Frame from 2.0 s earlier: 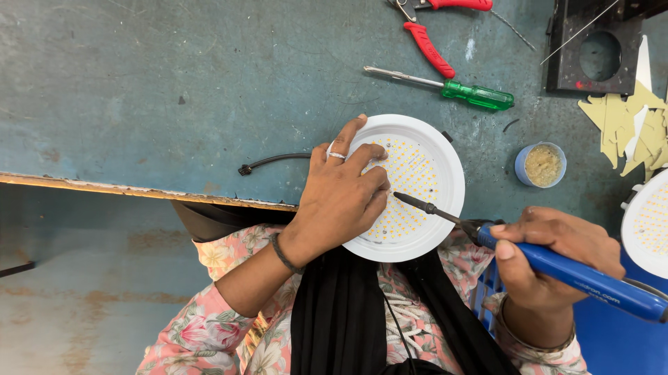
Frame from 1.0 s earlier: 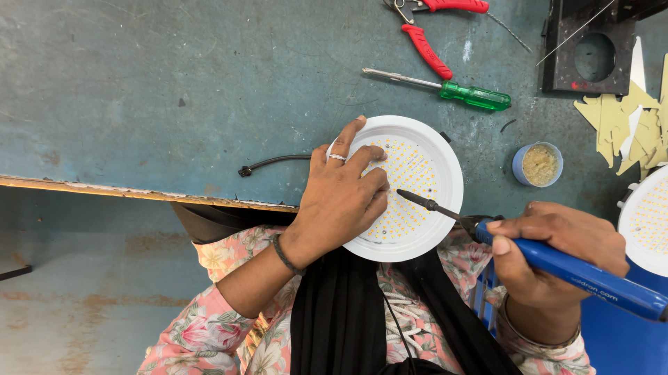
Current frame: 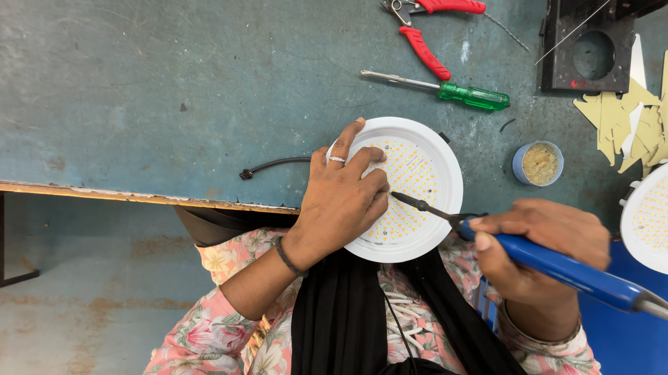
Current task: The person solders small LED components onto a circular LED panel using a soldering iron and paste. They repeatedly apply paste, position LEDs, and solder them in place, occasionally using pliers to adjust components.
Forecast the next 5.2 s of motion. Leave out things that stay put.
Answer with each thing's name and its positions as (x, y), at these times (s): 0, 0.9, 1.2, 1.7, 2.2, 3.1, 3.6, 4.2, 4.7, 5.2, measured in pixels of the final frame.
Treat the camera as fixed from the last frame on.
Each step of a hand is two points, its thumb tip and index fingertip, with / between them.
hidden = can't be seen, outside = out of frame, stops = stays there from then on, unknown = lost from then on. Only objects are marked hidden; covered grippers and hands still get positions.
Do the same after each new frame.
round white LED panel: (394, 190) (389, 192) (395, 192) (177, 67) hidden hidden hidden hidden hidden hidden
round white LED panel: (651, 221) (651, 221) hidden hidden hidden outside outside (367, 195) (393, 168) (391, 169)
blue-handled soldering iron: (520, 249) outside hidden hidden hidden hidden outside hidden hidden hidden
left hand: (383, 192)/(378, 186) (380, 194)/(379, 185) (358, 146)/(353, 122) (118, 81)/(98, 61) outside (380, 99)/(355, 136) (488, 214)/(479, 214) (314, 254)/(282, 147) (358, 153)/(365, 133) (395, 186)/(394, 163)
right hand: (481, 226)/(491, 223) outside (623, 139)/(607, 134) outside outside outside outside (425, 178)/(447, 133) (433, 186)/(465, 142) (426, 196)/(446, 158)

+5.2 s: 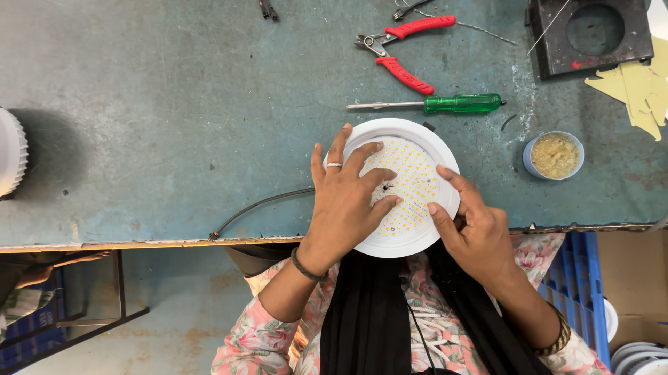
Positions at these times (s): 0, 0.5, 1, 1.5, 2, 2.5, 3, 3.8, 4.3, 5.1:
round white LED panel: (391, 187) (392, 188) (402, 164) (381, 159) (376, 178) (379, 176) (378, 180) (377, 182) (379, 181) (386, 173)
left hand: (397, 203)/(392, 181) (394, 192)/(387, 185) (387, 166)/(382, 164) (364, 162)/(358, 162) (360, 199)/(349, 173) (373, 177)/(371, 171) (371, 182)/(370, 173) (358, 192)/(366, 179) (367, 184)/(375, 178) (387, 183)/(387, 176)
right hand: (431, 207)/(445, 167) (435, 228)/(447, 181) (441, 191)/(472, 139) (432, 142)/(460, 76) (436, 181)/(444, 118) (400, 177)/(382, 156) (387, 182)/(378, 165) (383, 190)/(385, 174) (387, 182)/(388, 173) (429, 193)/(436, 144)

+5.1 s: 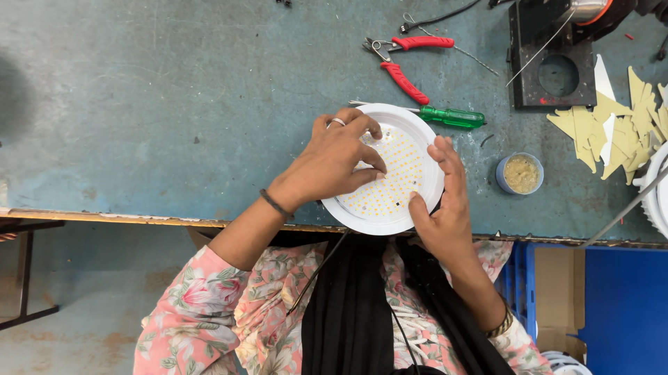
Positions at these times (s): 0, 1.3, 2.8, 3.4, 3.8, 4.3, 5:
round white LED panel: (380, 170) (392, 192) stops
small blue cup of soldering paste: (520, 174) (520, 174) (443, 209) (415, 203) (412, 205) (426, 204) (526, 176)
left hand: (379, 179)/(380, 174) (382, 202)/(382, 197) (387, 199)/(385, 190) (389, 201)/(386, 192) (388, 202)/(385, 193) (387, 202)/(384, 197) (384, 200)/(380, 199)
right hand: (417, 194)/(433, 147) (439, 178)/(446, 146) (436, 237)/(497, 184) (415, 232)/(454, 171) (413, 234)/(452, 172) (426, 232)/(474, 169) (510, 194)/(592, 160)

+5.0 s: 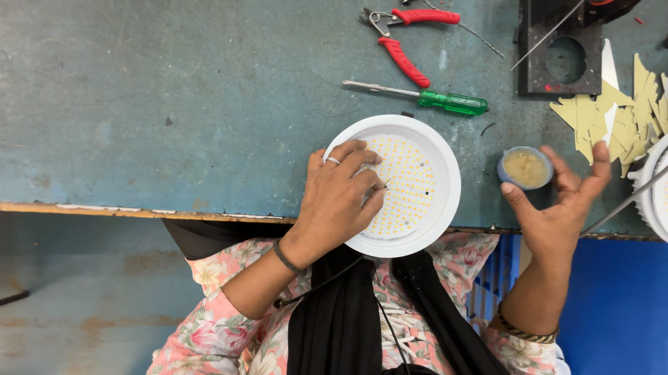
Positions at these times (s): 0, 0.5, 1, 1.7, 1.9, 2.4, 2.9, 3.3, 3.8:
blue-handled soldering iron: hidden outside (649, 124) (525, 226) (517, 225) (510, 227) (550, 211) (632, 64) (620, 56)
right hand: (506, 185)/(594, 154) outside outside (507, 212)/(528, 218) (499, 210)/(525, 211) (486, 221)/(520, 222) (574, 194)/(594, 201) (644, 63)/(654, 69) (635, 52)/(643, 62)

